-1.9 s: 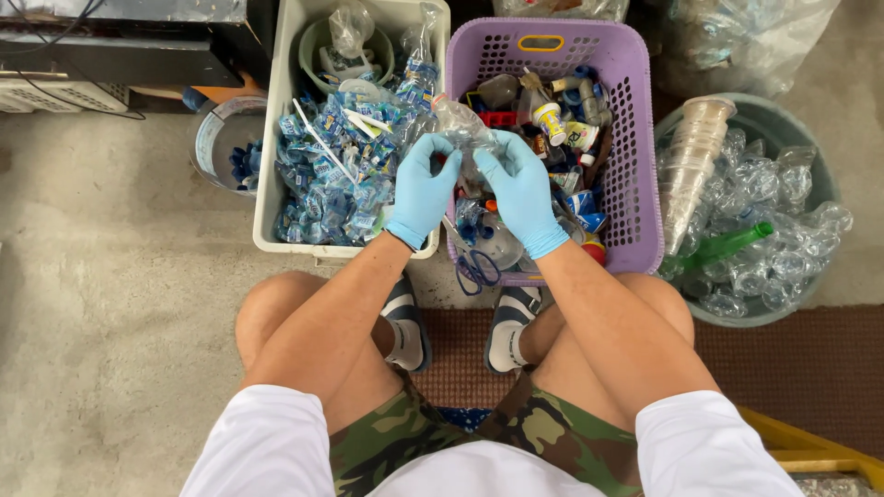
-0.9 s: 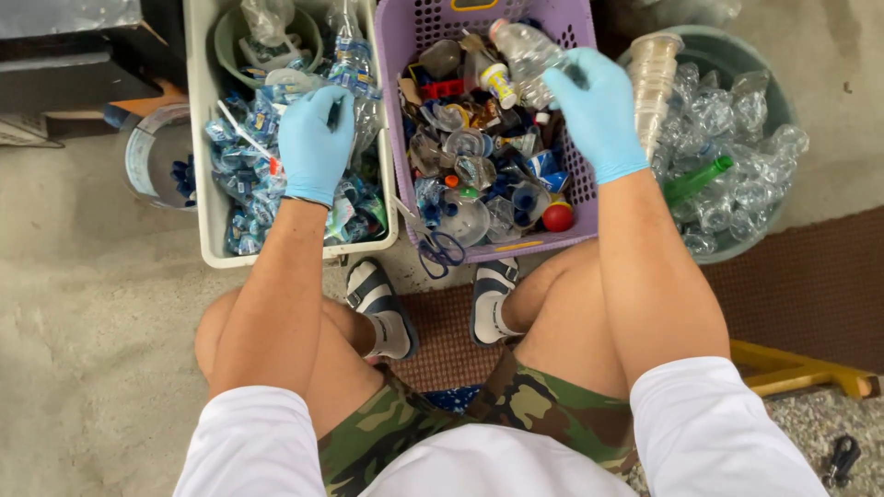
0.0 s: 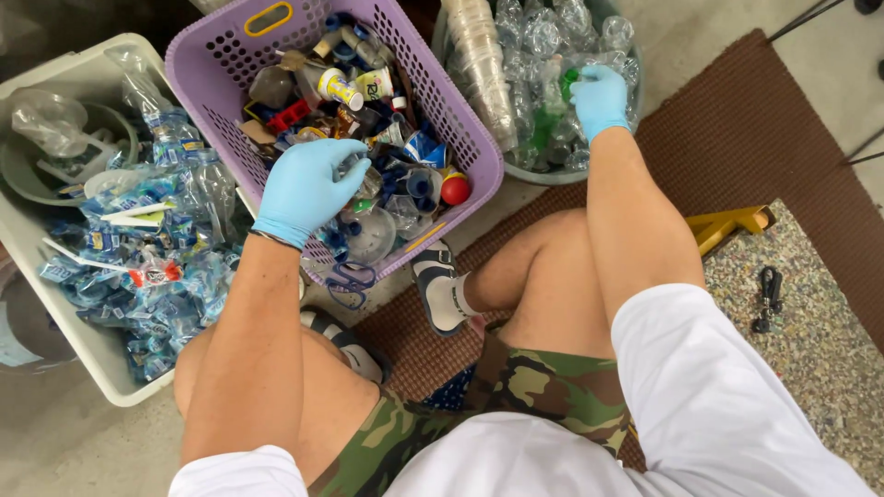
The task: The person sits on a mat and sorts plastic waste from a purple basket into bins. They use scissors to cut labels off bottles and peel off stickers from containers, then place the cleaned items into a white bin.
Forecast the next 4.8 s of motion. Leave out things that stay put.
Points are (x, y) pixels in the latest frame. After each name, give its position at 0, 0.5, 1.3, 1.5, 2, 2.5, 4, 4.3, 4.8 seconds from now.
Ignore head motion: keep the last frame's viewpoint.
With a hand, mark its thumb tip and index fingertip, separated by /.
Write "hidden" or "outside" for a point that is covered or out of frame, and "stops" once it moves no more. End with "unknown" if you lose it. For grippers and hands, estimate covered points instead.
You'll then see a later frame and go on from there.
clear plastic bottle: (558, 83) (541, 105) stops
blue Pocari Sweat can: (425, 149) (425, 149) (414, 146) (411, 146) (386, 73) (505, 40) (558, 54) stops
left hand: (363, 165)/(366, 153) (349, 170)/(352, 156) (323, 198)/(321, 189) (324, 200)/(322, 187) (352, 184)/(348, 167) (384, 198)/(381, 180) (331, 236)/(328, 223) (319, 235)/(315, 221) (324, 232)/(320, 216)
right hand: (577, 92)/(580, 70) (444, 83)/(438, 77) (416, 169)/(430, 135) (411, 158)/(425, 139) (389, 73)/(385, 63) (510, 39)/(504, 33) (394, 153)/(389, 127) (398, 146)/(385, 123) (394, 142)/(394, 134)

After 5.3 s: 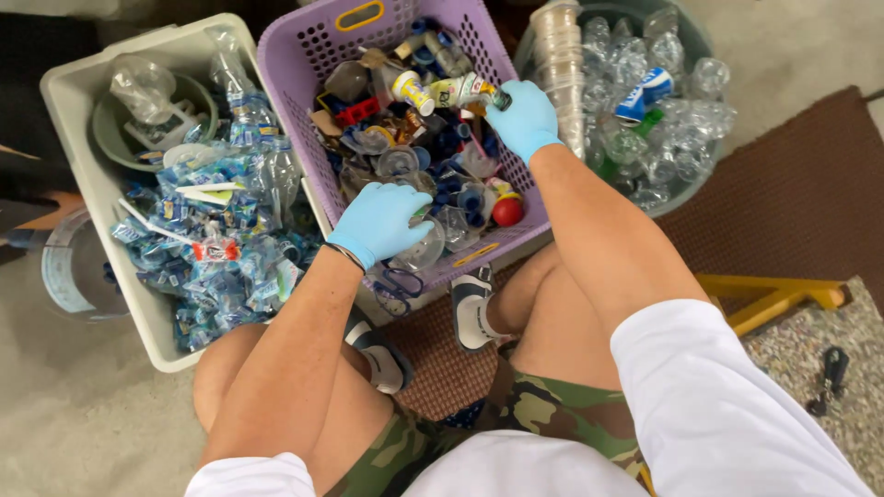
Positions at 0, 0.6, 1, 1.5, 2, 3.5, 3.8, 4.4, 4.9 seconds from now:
crushed orange and white can: (482, 91) (618, 101) (603, 90) (600, 102) (597, 114) stops
clear plastic cup with printed film lid: hidden hidden hidden hidden hidden (305, 185) (296, 189) (314, 180) (338, 198)
left hand: (432, 223)/(431, 200) (445, 232)/(443, 208) (430, 230)/(427, 213) (429, 228)/(415, 224) (403, 226)/(395, 209) (345, 207)/(297, 145) (342, 215)/(279, 154) (335, 200)/(295, 185) (353, 227)/(316, 168)
right hand: (488, 107)/(501, 112) (620, 106)/(618, 115) (610, 106)/(611, 107) (553, 89)/(559, 77) (462, 176)/(466, 175) (337, 181)/(329, 187) (324, 198)/(301, 189) (314, 200)/(341, 199) (356, 226)/(360, 192)

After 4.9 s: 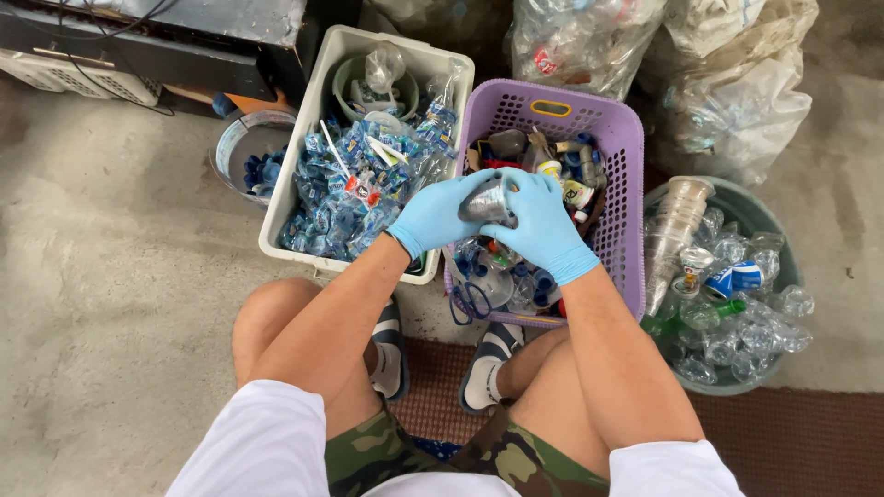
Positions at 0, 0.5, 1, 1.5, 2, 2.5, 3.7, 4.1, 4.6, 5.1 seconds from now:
clear plastic cup with printed film lid: (489, 202) (456, 166) (466, 185) (429, 170) (437, 168) (441, 173) (433, 156) (487, 190) (509, 200) (495, 215)
blue-handled scissors: (463, 290) (463, 290) (459, 285) (482, 231) (496, 233) (499, 235) (461, 279) (472, 282) stops
left hand: (488, 227)/(494, 173) (475, 192)/(459, 153) (486, 210)/(474, 165) (457, 187)/(442, 146) (455, 168)/(440, 141) (458, 177)/(448, 148) (461, 175)/(436, 130) (504, 212)/(482, 147) (497, 193)/(500, 173) (497, 203)/(499, 194)
right hand: (484, 229)/(504, 208) (488, 241)/(494, 230) (461, 305)/(473, 285) (489, 262)/(490, 239) (500, 248)/(488, 237) (497, 244)/(490, 238) (465, 278)/(478, 269) (477, 232)/(494, 166) (484, 233)/(501, 177) (472, 235)/(491, 191)

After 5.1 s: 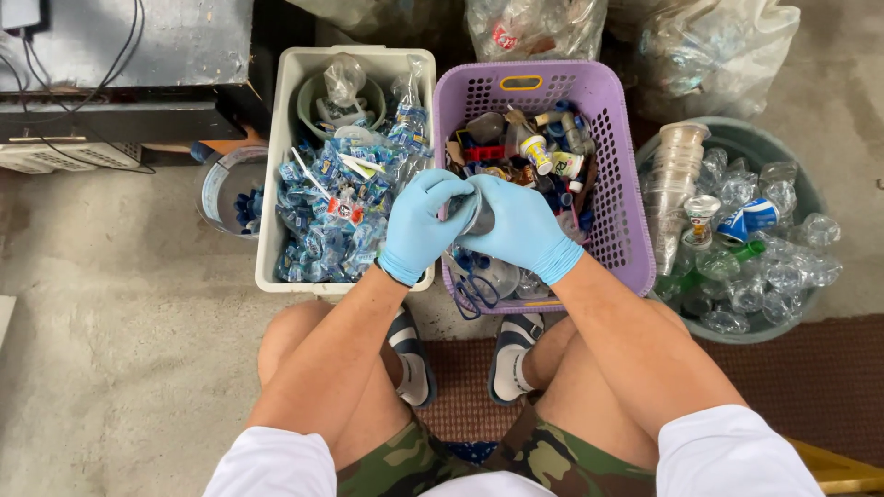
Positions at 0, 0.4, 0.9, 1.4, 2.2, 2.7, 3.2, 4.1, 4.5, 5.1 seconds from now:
clear plastic cup with printed film lid: (474, 211) (466, 205) (477, 223) (481, 209) (489, 216) (495, 221) (482, 207) (486, 224) (486, 228) (480, 223)
left hand: (474, 198)/(472, 189) (454, 177)/(457, 179) (480, 207)/(486, 205) (484, 206)/(485, 197) (477, 203)/(484, 174) (489, 217)/(497, 206) (484, 211)/(487, 202) (487, 217)/(498, 197) (486, 224)/(492, 213) (483, 216)/(484, 200)
right hand: (456, 236)/(465, 187) (461, 213)/(460, 177) (458, 257)/(461, 211) (456, 222)/(464, 194) (467, 249)/(460, 187) (474, 247)/(477, 229) (466, 219)/(469, 187) (462, 257)/(464, 218) (465, 245)/(474, 213) (465, 233)/(475, 210)

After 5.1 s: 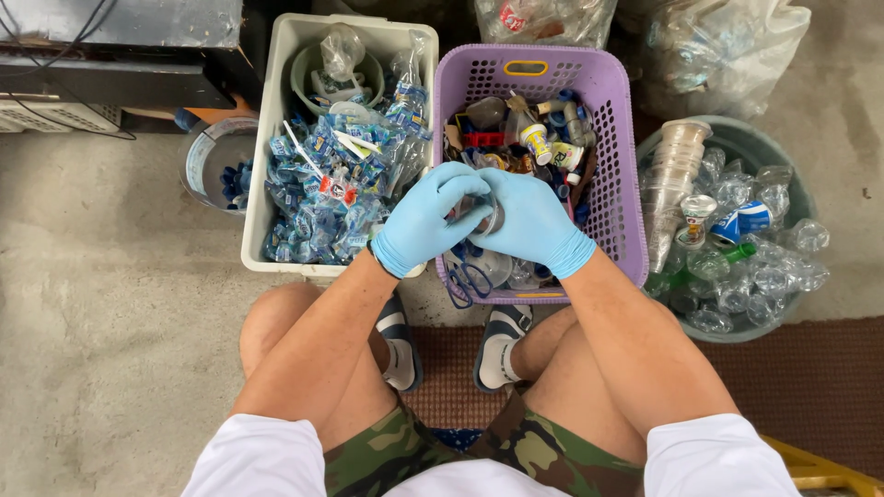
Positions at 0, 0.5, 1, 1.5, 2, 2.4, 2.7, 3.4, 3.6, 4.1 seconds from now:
clear plastic cup with printed film lid: (482, 213) (490, 226) (487, 205) (479, 212) (493, 222) (487, 214) (481, 193) (482, 190) (480, 191) (482, 208)
left hand: (485, 206)/(487, 190) (495, 216)/(505, 202) (491, 205)/(495, 201) (488, 212)/(490, 187) (496, 212)/(494, 206) (488, 210)/(495, 206) (482, 194)/(486, 189) (487, 211)/(494, 204) (490, 217)/(494, 212) (476, 196)/(478, 185)
right hand: (465, 223)/(478, 199) (476, 263)/(467, 224) (469, 237)/(478, 205) (460, 224)/(477, 202) (476, 258)/(461, 214) (465, 242)/(472, 214) (464, 212)/(469, 175) (481, 174)/(478, 156) (475, 174)/(474, 160) (466, 206)/(458, 171)

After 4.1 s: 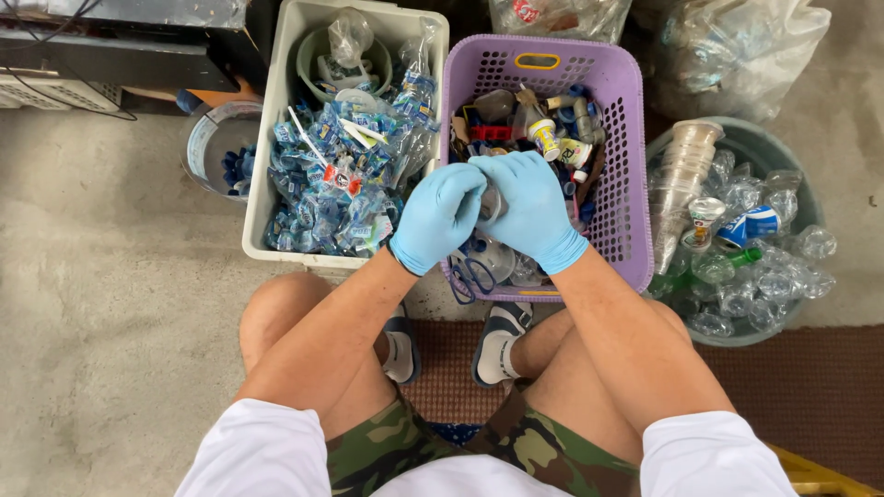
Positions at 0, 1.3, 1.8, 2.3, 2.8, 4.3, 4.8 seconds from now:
clear plastic cup with printed film lid: (488, 202) (488, 184) (501, 181) (505, 223) hidden hidden hidden
clear plastic cup with printed film lid: hidden hidden hidden hidden hidden (492, 175) (493, 154)
left hand: (482, 188)/(486, 178) (517, 212)/(496, 150) (499, 183)/(495, 157) (493, 239)/(496, 207) (490, 258)/(489, 232) (512, 190)/(497, 128) (499, 181)/(498, 125)
right hand: (472, 199)/(465, 162) (480, 206)/(487, 175) (501, 216)/(509, 195) (526, 257)/(531, 228) (523, 269)/(533, 267) (514, 183)/(515, 189) (520, 156)/(533, 164)

